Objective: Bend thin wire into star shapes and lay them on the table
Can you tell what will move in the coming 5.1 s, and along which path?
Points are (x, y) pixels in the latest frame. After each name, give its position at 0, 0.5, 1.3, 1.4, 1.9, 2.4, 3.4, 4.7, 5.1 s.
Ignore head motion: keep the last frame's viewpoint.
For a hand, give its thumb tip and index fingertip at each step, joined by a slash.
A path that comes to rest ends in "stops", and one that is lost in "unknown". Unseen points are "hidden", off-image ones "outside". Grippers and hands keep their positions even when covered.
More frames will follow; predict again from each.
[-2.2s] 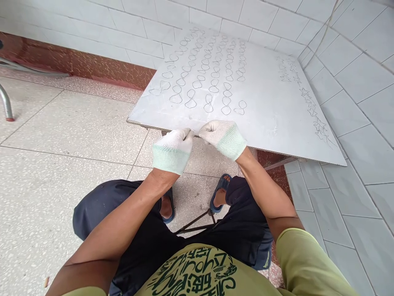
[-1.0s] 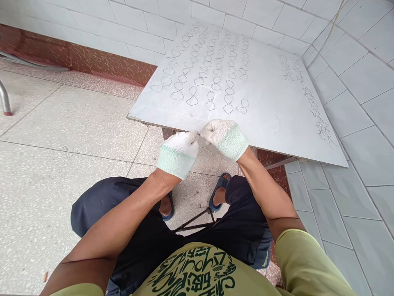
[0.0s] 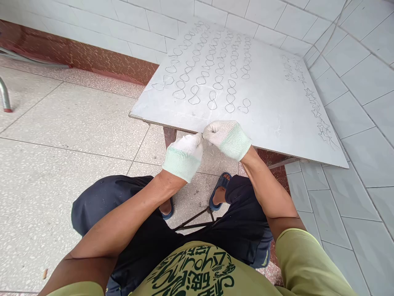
thin wire star: (203, 135) (205, 140) (204, 136) (203, 137) (207, 141) (199, 127) (197, 124) stops
right hand: (204, 134)/(209, 143) (202, 126)/(208, 138) (207, 133)/(211, 142) (208, 133)/(211, 142) (207, 133)/(213, 140) (204, 124)/(205, 138) (205, 132)/(205, 138) (193, 133)/(201, 134) (199, 131)/(201, 134)

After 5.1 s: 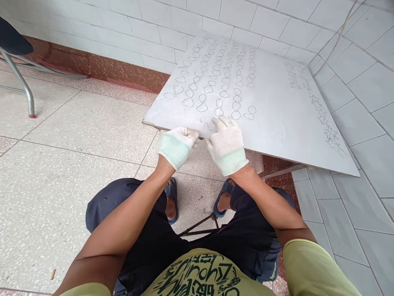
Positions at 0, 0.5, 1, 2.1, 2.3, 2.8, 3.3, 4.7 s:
thin wire star: (205, 127) (203, 127) (202, 129) (203, 124) (207, 125) (204, 126) (199, 124) (197, 123)
right hand: (206, 137)/(208, 140) (205, 136)/(206, 137) (203, 134)/(203, 140) (204, 133)/(208, 142) (206, 134)/(211, 143) (207, 137)/(207, 144) (204, 135)/(202, 135) (203, 136)/(201, 133)

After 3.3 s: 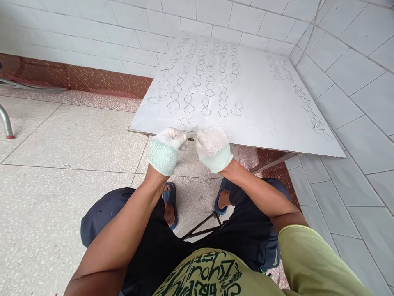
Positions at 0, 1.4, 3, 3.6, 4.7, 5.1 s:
left hand: (187, 132)/(185, 141) (184, 133)/(179, 143) (189, 136)/(186, 135) (192, 138)/(182, 146) (191, 129)/(183, 142) (196, 134)/(185, 146)
right hand: (193, 136)/(192, 136) (192, 137)/(191, 134) (190, 143)/(188, 141) (200, 139)/(196, 144) (202, 130)/(203, 147) (193, 138)/(195, 148)

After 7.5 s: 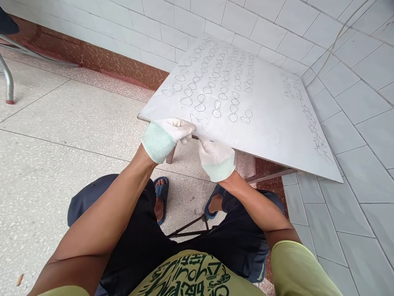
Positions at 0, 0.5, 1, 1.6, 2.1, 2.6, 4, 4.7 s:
thin wire star: (197, 122) (199, 126) (195, 122) (193, 126) (196, 125) (201, 137) (212, 131) (211, 131)
right hand: (198, 140)/(197, 134) (198, 142)/(198, 145) (197, 141)/(196, 146) (199, 140)/(194, 148) (198, 143)/(196, 148) (201, 149)/(202, 155) (218, 121)/(218, 131) (215, 120)/(216, 129)

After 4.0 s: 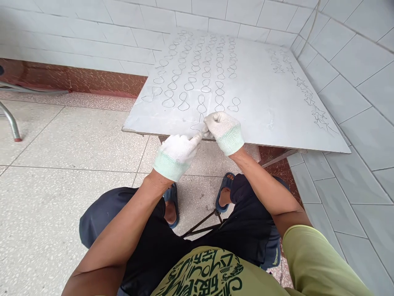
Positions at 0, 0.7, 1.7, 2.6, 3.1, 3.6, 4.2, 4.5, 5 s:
thin wire star: (199, 127) (198, 128) (199, 133) (197, 137) (194, 136) (196, 129) (203, 129) (203, 133) (199, 134)
right hand: (202, 117)/(204, 126) (199, 116)/(201, 125) (195, 125)/(199, 131) (197, 130)/(200, 136) (193, 132)/(196, 140) (192, 128)/(197, 137) (194, 130)/(204, 134) (195, 132)/(204, 136) (191, 135)/(202, 139)

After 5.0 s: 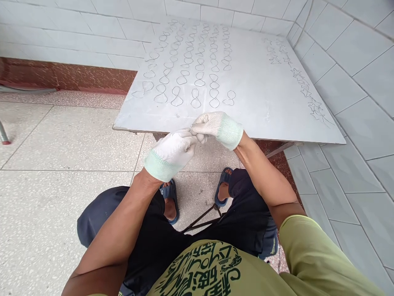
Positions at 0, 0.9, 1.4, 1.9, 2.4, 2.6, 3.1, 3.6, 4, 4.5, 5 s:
thin wire star: (193, 130) (183, 117) (186, 114) (183, 125) (186, 124) (183, 121) (174, 114) (180, 119) (164, 107) (171, 112) (171, 111)
left hand: (192, 143)/(199, 151) (182, 137)/(189, 147) (182, 128)/(183, 135) (187, 134)/(182, 139) (182, 137)/(182, 134) (178, 130)/(177, 136) (172, 123)/(167, 135) (178, 128)/(172, 141) (168, 119)/(165, 131) (179, 123)/(175, 137) (176, 120)/(172, 131)
right hand: (185, 131)/(196, 135) (182, 125)/(189, 138) (184, 130)/(189, 140) (184, 137)/(192, 150) (185, 136)/(195, 148) (181, 134)/(188, 146) (183, 132)/(182, 134) (184, 138)/(183, 144) (184, 127)/(188, 143) (175, 131)/(177, 142) (176, 127)/(179, 137)

